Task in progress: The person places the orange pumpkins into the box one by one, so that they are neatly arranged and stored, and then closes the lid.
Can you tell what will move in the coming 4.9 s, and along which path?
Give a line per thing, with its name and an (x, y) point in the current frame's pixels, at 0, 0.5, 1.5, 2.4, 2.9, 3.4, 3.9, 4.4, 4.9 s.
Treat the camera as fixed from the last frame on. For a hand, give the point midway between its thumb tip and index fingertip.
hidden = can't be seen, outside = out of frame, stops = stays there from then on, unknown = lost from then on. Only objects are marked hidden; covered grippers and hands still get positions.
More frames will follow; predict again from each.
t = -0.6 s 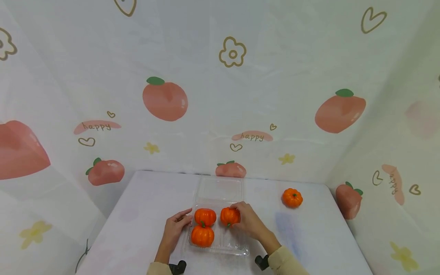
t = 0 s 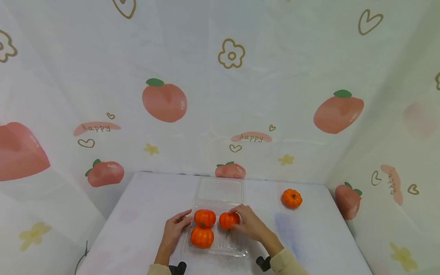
right hand: (229, 223) (230, 226) (234, 210) (250, 204) (258, 201) (270, 197) (280, 196) (288, 198) (290, 201)

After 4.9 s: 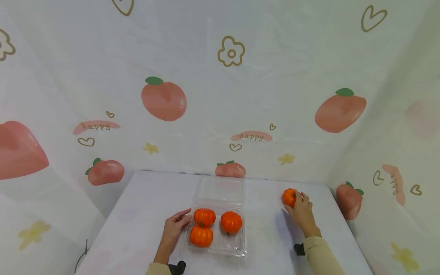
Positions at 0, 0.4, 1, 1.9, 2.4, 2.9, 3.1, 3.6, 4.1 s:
small orange pumpkin: (290, 197) (290, 197) (289, 196) (288, 197) (283, 195) (276, 192) (274, 192) (269, 195) (266, 197)
right hand: (290, 200) (291, 201) (291, 199) (291, 199) (286, 195) (278, 191) (275, 191) (270, 193) (266, 195)

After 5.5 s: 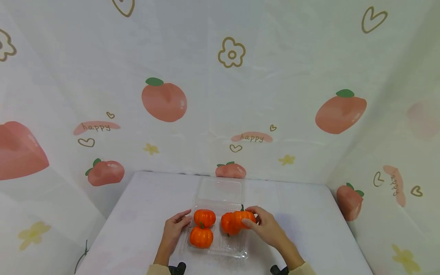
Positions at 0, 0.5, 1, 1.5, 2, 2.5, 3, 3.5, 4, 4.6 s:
small orange pumpkin: (243, 219) (235, 229) (230, 237) (230, 241) stops
right hand: (242, 218) (233, 228) (228, 236) (228, 237) (229, 237) (229, 240) (231, 235) (238, 214) (243, 196) (243, 192)

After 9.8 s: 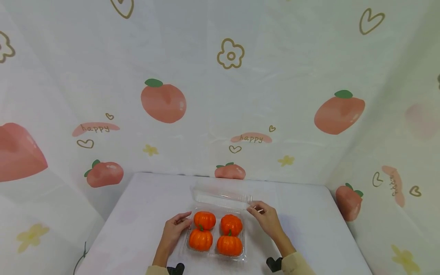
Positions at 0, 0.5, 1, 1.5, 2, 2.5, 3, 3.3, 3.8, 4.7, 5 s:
clear plastic box with hinged lid: (217, 228) (217, 227) (217, 228) (218, 228) (218, 229) (219, 228) (218, 228) (219, 226) (218, 220) (219, 209) (220, 208)
left hand: (189, 218) (189, 218) (188, 218) (188, 217) (186, 214) (187, 214) (187, 215) (188, 214) (187, 209) (187, 209) (189, 215)
right hand: (247, 209) (246, 218) (245, 222) (244, 227) (246, 229) (246, 223) (247, 232) (246, 242) (243, 240) (242, 231) (242, 231)

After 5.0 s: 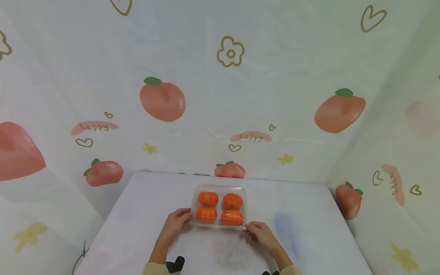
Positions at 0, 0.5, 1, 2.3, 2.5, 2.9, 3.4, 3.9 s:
left hand: (189, 214) (191, 224) (194, 226) stops

